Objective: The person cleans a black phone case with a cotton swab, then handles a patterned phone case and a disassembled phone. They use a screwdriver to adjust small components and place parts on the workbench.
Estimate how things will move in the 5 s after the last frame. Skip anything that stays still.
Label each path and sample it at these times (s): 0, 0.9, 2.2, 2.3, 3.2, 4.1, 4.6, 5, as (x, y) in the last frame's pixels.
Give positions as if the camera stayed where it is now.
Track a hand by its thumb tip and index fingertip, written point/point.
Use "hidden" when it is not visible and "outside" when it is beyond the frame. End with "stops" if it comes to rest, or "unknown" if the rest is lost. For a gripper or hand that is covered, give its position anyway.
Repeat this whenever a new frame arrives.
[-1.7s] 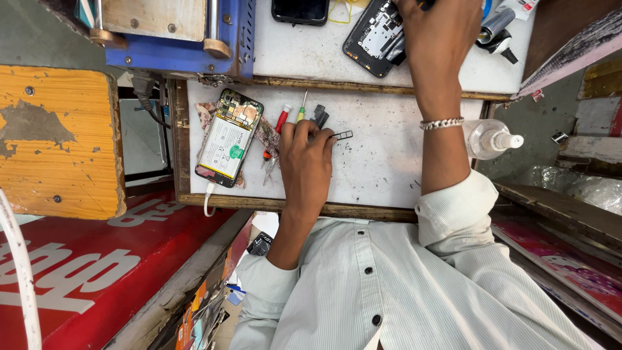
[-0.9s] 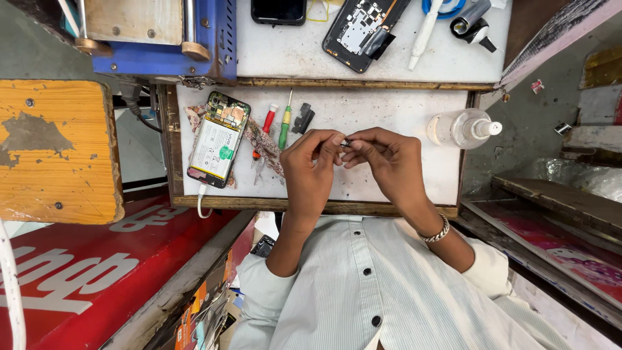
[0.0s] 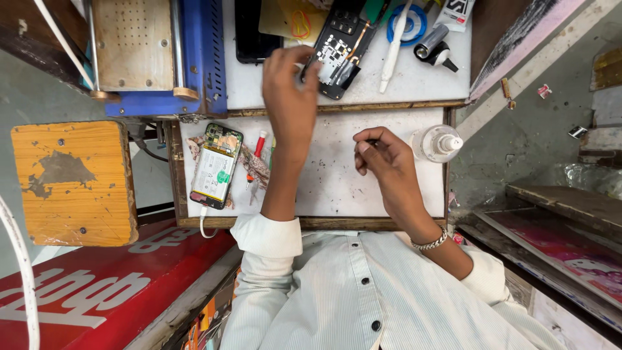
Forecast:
small SIM card tray: (370, 143) hidden hidden hidden hidden hidden (338, 117) (350, 109)
black phone mid-frame with orange flex cable: (347, 45) (345, 60) (343, 59) (353, 55) (444, 28) (400, 29) stops
dark grey phone back cover: (342, 47) (341, 62) (332, 63) (333, 61) (338, 64) (329, 60) (334, 54) (337, 51)
silver motherboard shield plate with black flap: (333, 55) (326, 78) (307, 78) (306, 78) (312, 71) (274, 78) stops
small black camera lens cover: (345, 21) (337, 42) (325, 49) (325, 49) (329, 54) (361, 61) (350, 59) (353, 60)
left hand: (319, 65)/(312, 54) (309, 75)/(308, 58) (329, 125)/(293, 59) (331, 125)/(296, 57) (323, 93)/(302, 71) (347, 92)/(334, 57) (350, 70)/(336, 48) (354, 73)/(341, 50)
right hand: (361, 146)/(355, 143) (335, 95)/(333, 98) (375, 61)/(353, 83) (375, 61)/(357, 83) (449, 26)/(435, 52) (367, 64)/(370, 50) (356, 117)/(351, 112) (344, 142)/(337, 141)

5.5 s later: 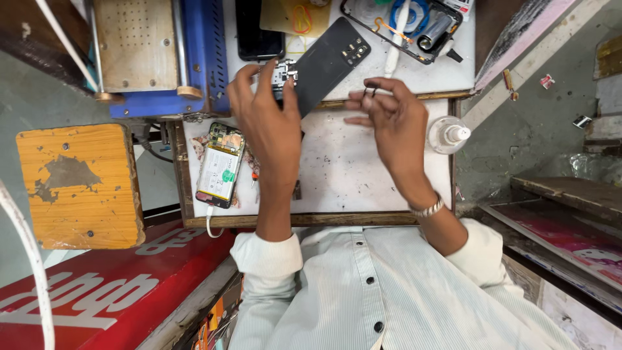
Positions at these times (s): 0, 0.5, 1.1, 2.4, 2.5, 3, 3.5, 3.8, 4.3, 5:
small SIM card tray: (370, 90) (311, 72) stops
silver motherboard shield plate with black flap: (284, 73) (280, 73) (341, 87) (340, 59) stops
left hand: (299, 81)/(280, 59) (290, 92)/(273, 74) (320, 99)/(320, 83) (322, 157)/(321, 153) (319, 157)/(318, 153) (323, 155)/(322, 152) (304, 152)/(302, 154) (318, 153)/(316, 154) (318, 129)/(310, 122) (331, 149)/(333, 138)
right hand: (367, 100)/(367, 85) (358, 40)/(356, 35) (348, 91)/(348, 78) (352, 156)/(348, 149) (352, 156)/(349, 150) (339, 163)/(334, 153) (339, 160)/(341, 154) (358, 157)/(358, 153) (356, 160)/(353, 154) (367, 149)/(349, 145)

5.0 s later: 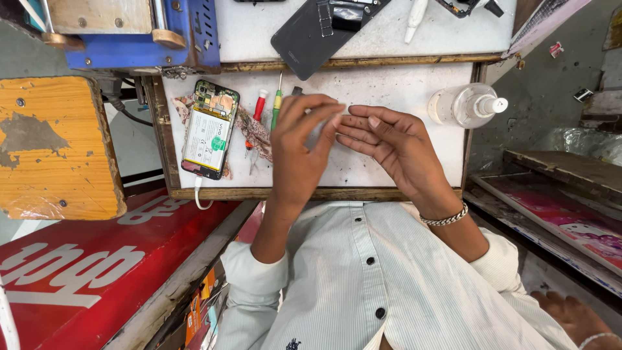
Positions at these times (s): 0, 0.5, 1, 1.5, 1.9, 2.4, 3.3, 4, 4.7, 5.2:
left hand: (334, 116)/(337, 104) (327, 97)/(326, 91) (285, 77)/(288, 57) (333, 138)/(331, 131) (298, 103)/(295, 109) (312, 2)/(309, 1) (297, 92)/(303, 80) (328, 129)/(329, 122) (308, 111)/(304, 119) (308, 75)/(300, 75)
right hand: (373, 117)/(352, 112) (368, 111)/(348, 108) (347, 42)/(349, 38) (336, 27)/(332, 19) (340, 144)/(332, 137) (348, 144)/(339, 138) (335, 16)/(331, 18) (351, 125)/(348, 119) (339, 128)/(337, 122) (352, 134)/(351, 131)

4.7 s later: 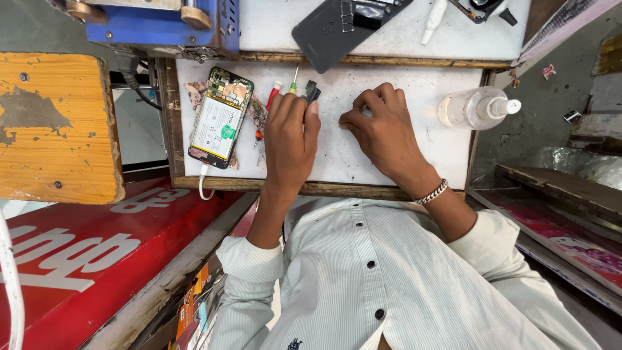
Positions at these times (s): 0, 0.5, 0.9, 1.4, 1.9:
left hand: (317, 108)/(312, 116) (320, 72)/(312, 72) (313, 33)/(319, 1) (281, 85)/(286, 72) (331, 123)/(330, 118)
right hand: (345, 128)/(343, 122) (359, 134)/(358, 130) (365, 49)/(370, 61) (360, 20)/(344, 6) (370, 129)/(361, 118)

